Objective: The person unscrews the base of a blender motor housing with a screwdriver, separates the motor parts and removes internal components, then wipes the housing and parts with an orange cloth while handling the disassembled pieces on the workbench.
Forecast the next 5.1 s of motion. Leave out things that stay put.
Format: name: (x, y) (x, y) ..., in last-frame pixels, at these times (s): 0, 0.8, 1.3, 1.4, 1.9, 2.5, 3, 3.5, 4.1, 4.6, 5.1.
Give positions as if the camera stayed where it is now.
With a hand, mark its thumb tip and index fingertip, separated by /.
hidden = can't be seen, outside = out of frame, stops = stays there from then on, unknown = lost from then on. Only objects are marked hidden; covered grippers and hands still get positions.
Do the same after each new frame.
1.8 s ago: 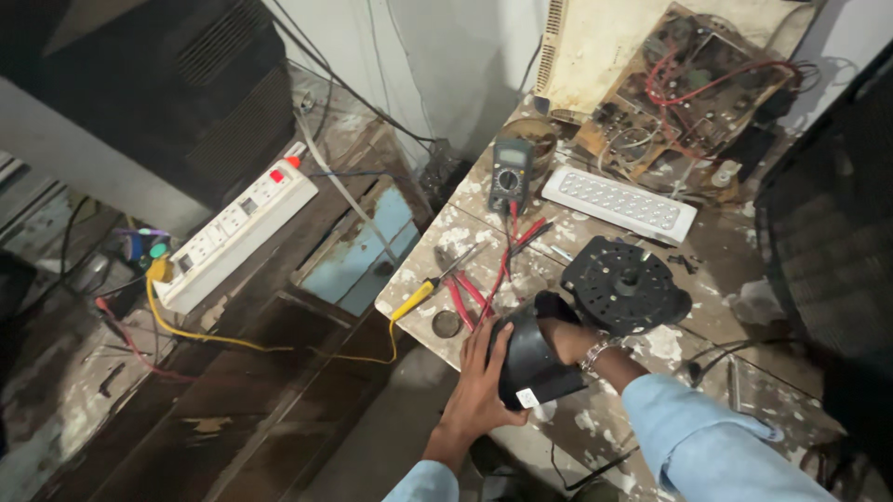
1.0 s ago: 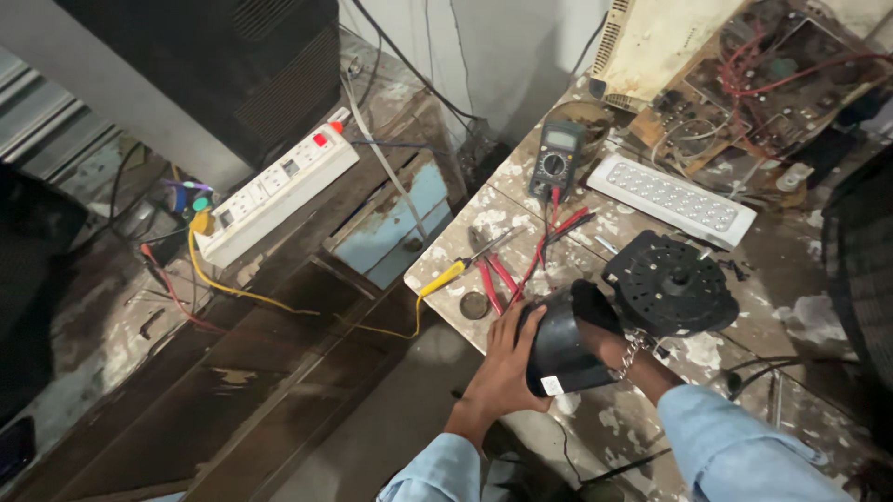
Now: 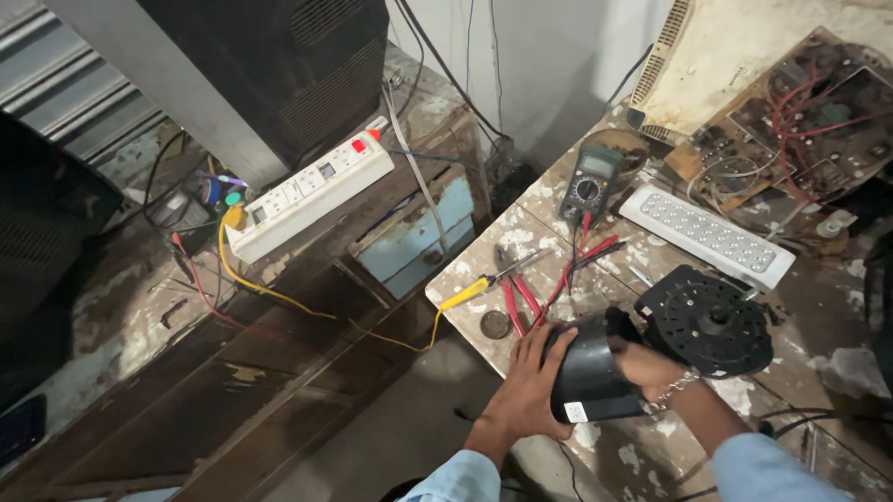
motor assembly with round black plate: (706, 322) (706, 322) (706, 322) (706, 322) (706, 322) (691, 321) (684, 321) (678, 314) (659, 337) (642, 328) (652, 341)
orange cloth: hidden (636, 382) (782, 433) (765, 445) (718, 410) (702, 398) (685, 403) (674, 390) (784, 367) (675, 354) (694, 328)
left hand: (569, 428)/(571, 330) (568, 424)/(561, 328) (567, 422)/(557, 319) (565, 423)/(555, 317) (678, 396)/(642, 274) (662, 376)/(667, 265) (642, 356)/(677, 301) (646, 346)/(667, 307) (632, 351)/(611, 308) (620, 343)/(607, 297) (635, 330)/(621, 294)
right hand: (583, 358)/(568, 351) (628, 366)/(629, 373) (858, 366)/(822, 376) (802, 363)/(779, 377) (732, 352)/(725, 362) (709, 346)/(698, 359) (707, 348)/(697, 374) (694, 333)/(689, 351) (837, 360)/(834, 336) (643, 401)/(632, 348) (667, 338)/(706, 295)

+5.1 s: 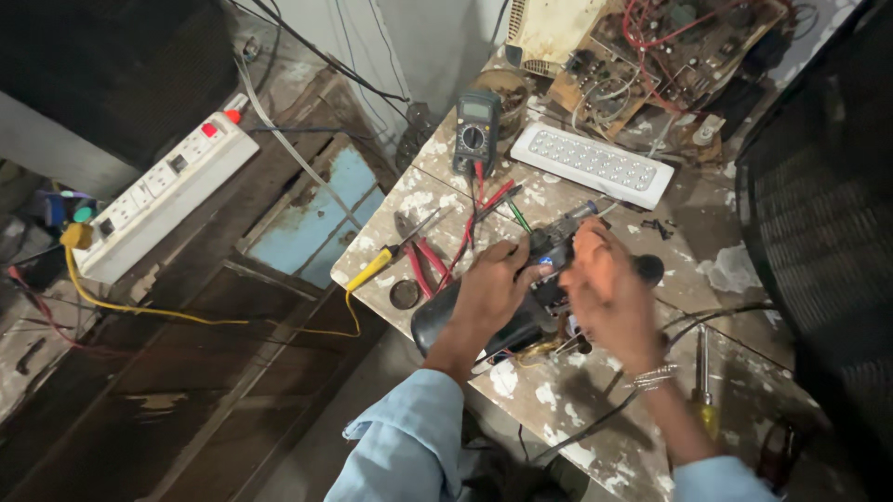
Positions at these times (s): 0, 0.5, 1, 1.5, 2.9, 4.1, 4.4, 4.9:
motor assembly with round black plate: (550, 279) (548, 259) (552, 261) (560, 281) (555, 286) (551, 276) (547, 275) (549, 288)
orange cloth: (589, 258) (578, 306) (602, 287) (602, 270) (658, 316) (665, 320) (669, 312) (628, 286)
left hand: (543, 272)/(528, 238) (542, 267)/(526, 235) (548, 265)/(528, 234) (551, 262)/(532, 233) (537, 268)/(525, 257) (520, 246)/(520, 230) (512, 242)/(510, 228) (526, 252)/(533, 246)
right hand: (568, 273)/(594, 223) (572, 362)/(551, 310) (572, 331)/(567, 270) (611, 291)/(622, 248) (681, 345)/(683, 330) (687, 349)/(684, 342) (685, 344)/(684, 338) (631, 315)/(624, 301)

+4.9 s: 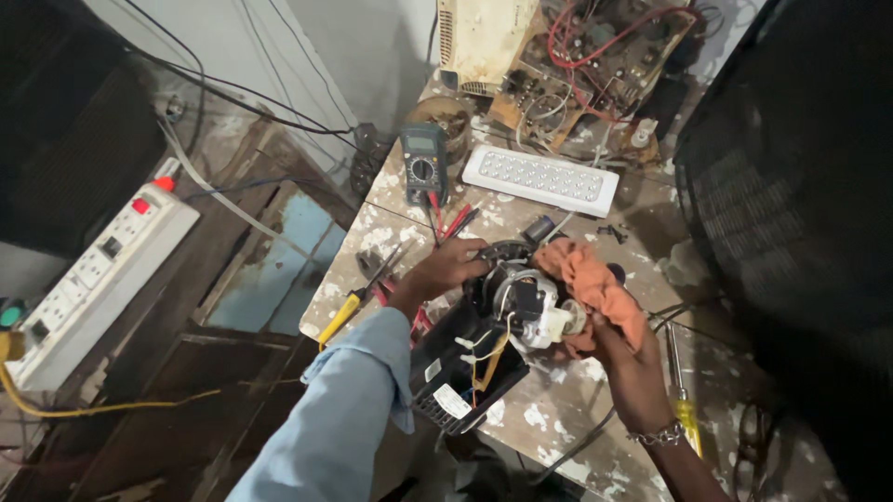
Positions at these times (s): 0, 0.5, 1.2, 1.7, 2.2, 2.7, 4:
motor assembly with round black plate: (519, 298) (497, 294) (507, 279) (505, 263) (491, 254) (489, 284) (507, 259)
orange cloth: (592, 290) (557, 266) (559, 254) (549, 236) (540, 253) (500, 251) (550, 241)
left hand: (491, 267)/(497, 259) (475, 272)/(493, 255) (480, 229)/(501, 237) (520, 297)/(500, 211) (500, 279)/(488, 206) (506, 277)/(495, 212) (511, 288)/(489, 210)
right hand: (599, 319)/(590, 305) (551, 294)/(551, 274) (533, 302)/(554, 248) (545, 280)/(560, 217) (546, 307)/(536, 289) (535, 273)/(499, 230) (561, 269)/(535, 212)

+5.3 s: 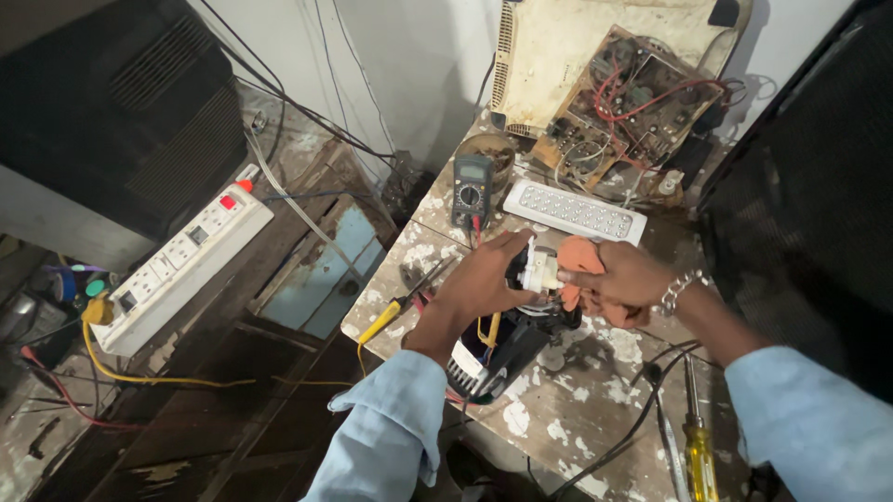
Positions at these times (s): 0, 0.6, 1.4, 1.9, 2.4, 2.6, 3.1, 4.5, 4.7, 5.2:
motor assembly with round black plate: (537, 275) (546, 271) (565, 275) (537, 269) (525, 274) (532, 274) (562, 274) (539, 271) stops
orange cloth: (586, 273) (589, 265) (605, 272) (577, 264) (566, 264) (577, 265) (616, 274) (570, 278) (640, 218) (604, 257)
left hand: (538, 300)/(530, 230) (544, 296)/(542, 227) (561, 302)/(566, 234) (538, 299)/(522, 244) (526, 300)/(504, 244) (526, 285)/(522, 250) (566, 295)/(549, 244) (547, 303)/(542, 258) (543, 300)/(532, 244) (544, 294)/(534, 233)
right hand: (564, 279)/(601, 280) (578, 276)/(617, 282) (592, 287)/(624, 274) (565, 277)/(585, 270) (551, 277)/(587, 262) (561, 276)/(588, 275) (607, 284)/(624, 290) (597, 303)/(567, 271) (606, 235)/(623, 200) (565, 265)/(609, 233)

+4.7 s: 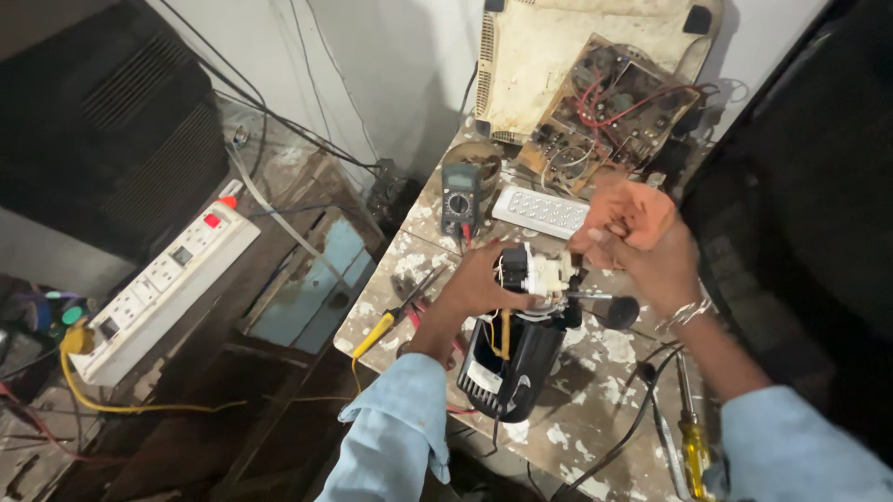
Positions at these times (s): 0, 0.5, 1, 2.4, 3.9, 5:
motor assembly with round black plate: (534, 278) (530, 274) (515, 266) (522, 263) (510, 255) (516, 260)
orange cloth: (625, 220) (592, 260) (567, 293) (571, 278) (555, 261) (553, 297)
left hand: (534, 305)/(520, 249) (536, 299)/(522, 239) (522, 290)/(509, 235) (525, 286)/(515, 234) (517, 285)/(519, 228) (505, 291)/(503, 229)
right hand: (593, 239)/(608, 204) (554, 270)/(595, 236) (550, 325)/(569, 290) (558, 309)/(551, 287) (547, 328)/(541, 294) (567, 334)/(573, 301)

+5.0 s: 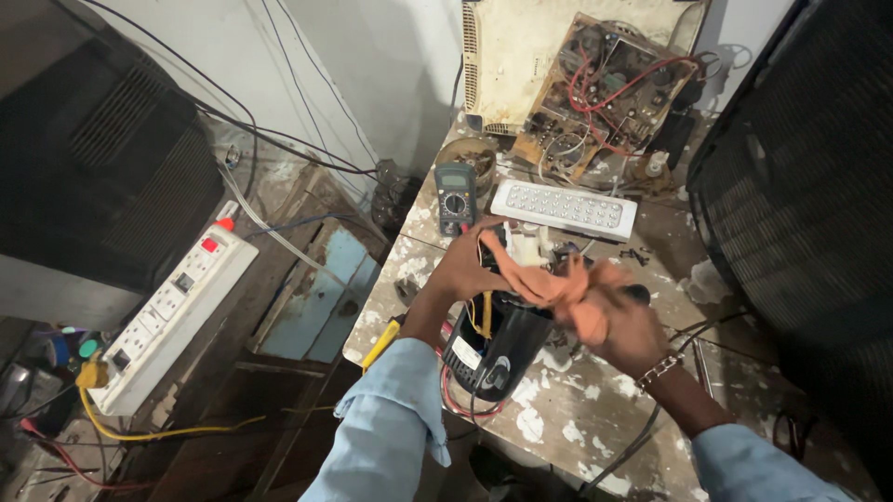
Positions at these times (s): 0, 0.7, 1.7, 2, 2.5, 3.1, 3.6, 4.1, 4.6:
motor assembly with round black plate: (519, 254) (509, 265) (489, 274) (493, 277) (496, 275) (511, 273) (514, 270) (514, 271) (521, 260)
orange cloth: (561, 287) (551, 269) (571, 275) (568, 239) (541, 276) (602, 279) (558, 323) (559, 321) (557, 312)
left hand: (511, 286)/(503, 223) (509, 293)/(504, 248) (475, 299)/(473, 256) (473, 305)/(478, 251) (481, 302)/(487, 247) (496, 298)/(496, 257) (497, 296)/(495, 257) (497, 298)/(497, 251) (508, 282)/(504, 239)
right hand: (578, 324)/(582, 290) (531, 318)/(545, 237) (570, 268)/(581, 258) (568, 224)/(575, 222) (518, 319)/(532, 251) (582, 282)/(599, 275) (574, 332)/(532, 284) (575, 319)/(534, 288) (576, 301)/(540, 271)

